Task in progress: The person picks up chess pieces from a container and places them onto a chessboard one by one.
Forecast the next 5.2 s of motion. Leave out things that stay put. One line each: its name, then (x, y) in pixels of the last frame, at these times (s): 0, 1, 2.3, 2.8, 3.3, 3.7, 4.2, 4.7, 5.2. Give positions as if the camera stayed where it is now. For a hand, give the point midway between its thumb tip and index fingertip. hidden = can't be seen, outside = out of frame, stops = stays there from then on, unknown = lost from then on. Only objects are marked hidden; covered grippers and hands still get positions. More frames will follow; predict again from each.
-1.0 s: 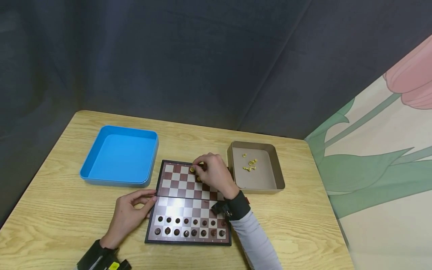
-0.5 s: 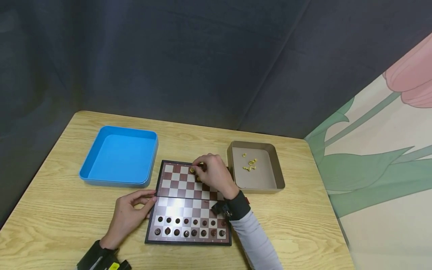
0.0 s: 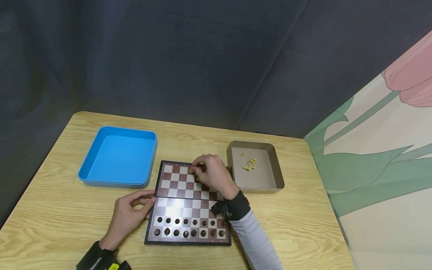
gold chess pawn: (252, 168) hidden hidden hidden hidden (252, 162) (250, 158) (242, 157) (226, 159)
right hand: (198, 168) (231, 153) (255, 167) (257, 169) (258, 169) (260, 162) (255, 157) (247, 154) (232, 159)

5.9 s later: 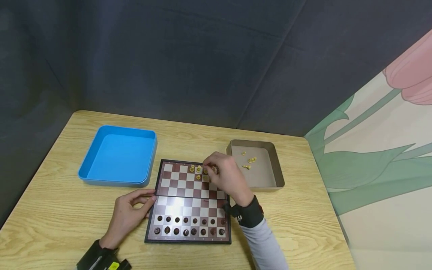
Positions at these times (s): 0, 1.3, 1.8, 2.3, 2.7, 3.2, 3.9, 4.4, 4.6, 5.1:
gold chess pawn: (204, 167) (191, 177) stops
right hand: (209, 167) (196, 176) (195, 177) (196, 176) (203, 170) (222, 161) (242, 161) (246, 163) (248, 165) (249, 167)

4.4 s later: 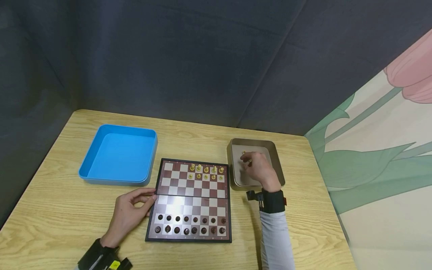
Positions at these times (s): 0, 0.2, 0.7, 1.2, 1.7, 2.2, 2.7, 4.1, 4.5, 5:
gold chess bishop: hidden (246, 165) (246, 165) (245, 165) (246, 161) (242, 157) (218, 156) (186, 163) (184, 166) (184, 167)
right hand: (247, 162) (248, 164) (249, 166) (248, 166) (249, 161) (246, 156) (223, 155) (190, 162) (188, 164) (188, 166)

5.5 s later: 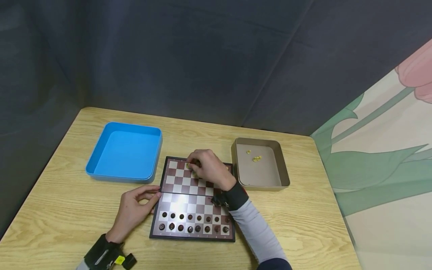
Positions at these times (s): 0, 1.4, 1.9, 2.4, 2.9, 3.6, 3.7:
right hand: (193, 165) (229, 152) (241, 150) (252, 148) stops

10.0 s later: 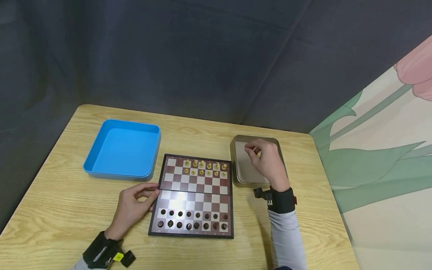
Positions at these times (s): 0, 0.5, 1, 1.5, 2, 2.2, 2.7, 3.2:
gold chess knight: hidden hidden (254, 156) (252, 157) (252, 156) (252, 155) (248, 152) (224, 146)
right hand: (251, 149) (260, 153) (259, 157) (258, 158) (259, 157) (258, 156) (253, 151) (230, 147)

